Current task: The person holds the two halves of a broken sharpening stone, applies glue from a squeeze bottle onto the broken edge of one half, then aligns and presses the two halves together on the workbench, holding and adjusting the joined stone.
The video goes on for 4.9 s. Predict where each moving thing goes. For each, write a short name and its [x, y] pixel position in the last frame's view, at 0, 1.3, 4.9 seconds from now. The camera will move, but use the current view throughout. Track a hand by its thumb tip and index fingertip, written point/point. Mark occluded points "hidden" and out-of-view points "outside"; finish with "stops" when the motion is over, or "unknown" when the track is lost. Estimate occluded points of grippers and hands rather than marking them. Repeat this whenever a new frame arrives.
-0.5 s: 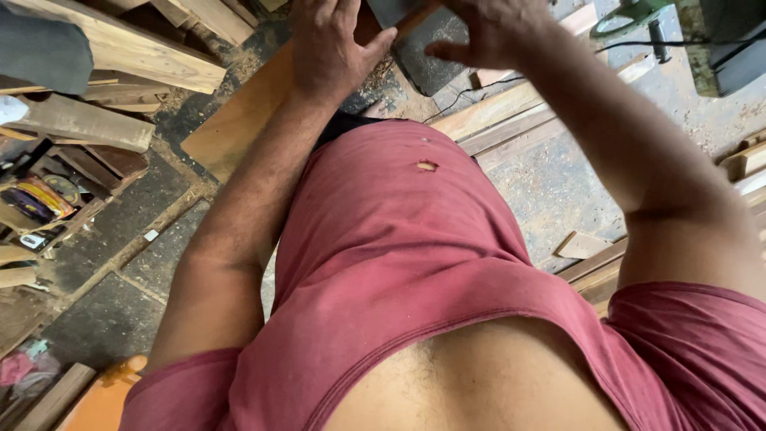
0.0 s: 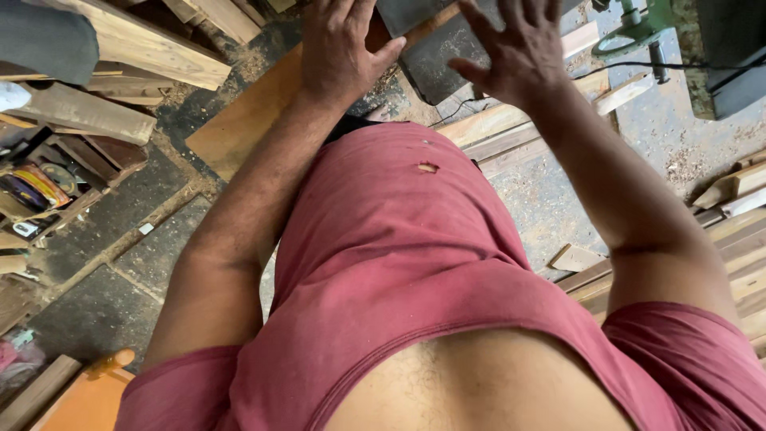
left hand: [398, 44]/outside [408, 41]/outside [393, 25]/[390, 8]

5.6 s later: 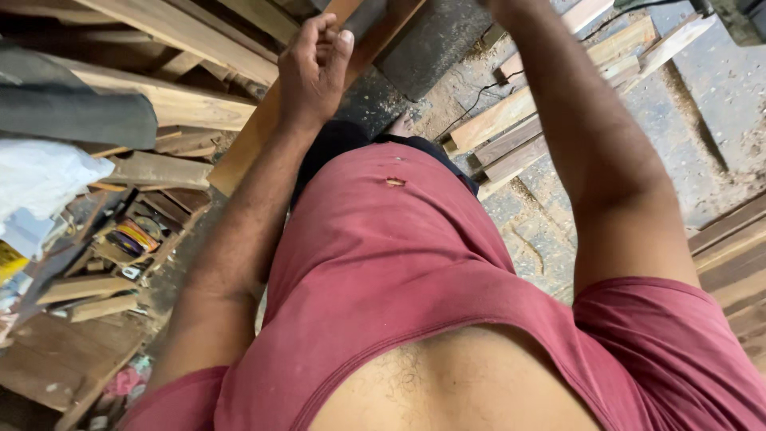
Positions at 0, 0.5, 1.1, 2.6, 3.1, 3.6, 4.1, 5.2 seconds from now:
dark gray sharpening stone: [369, 17] [421, 15] [459, 15] [419, 32] outside [429, 9] [433, 12] [424, 0]
left hand: [351, 30]/[339, 10] [389, 39]/[387, 38] [418, 62]/[406, 58] [373, 72]/[371, 72] [408, 25]/[402, 30] [392, 46]/[374, 33] [406, 71]/[377, 34] [398, 61]/[361, 3]

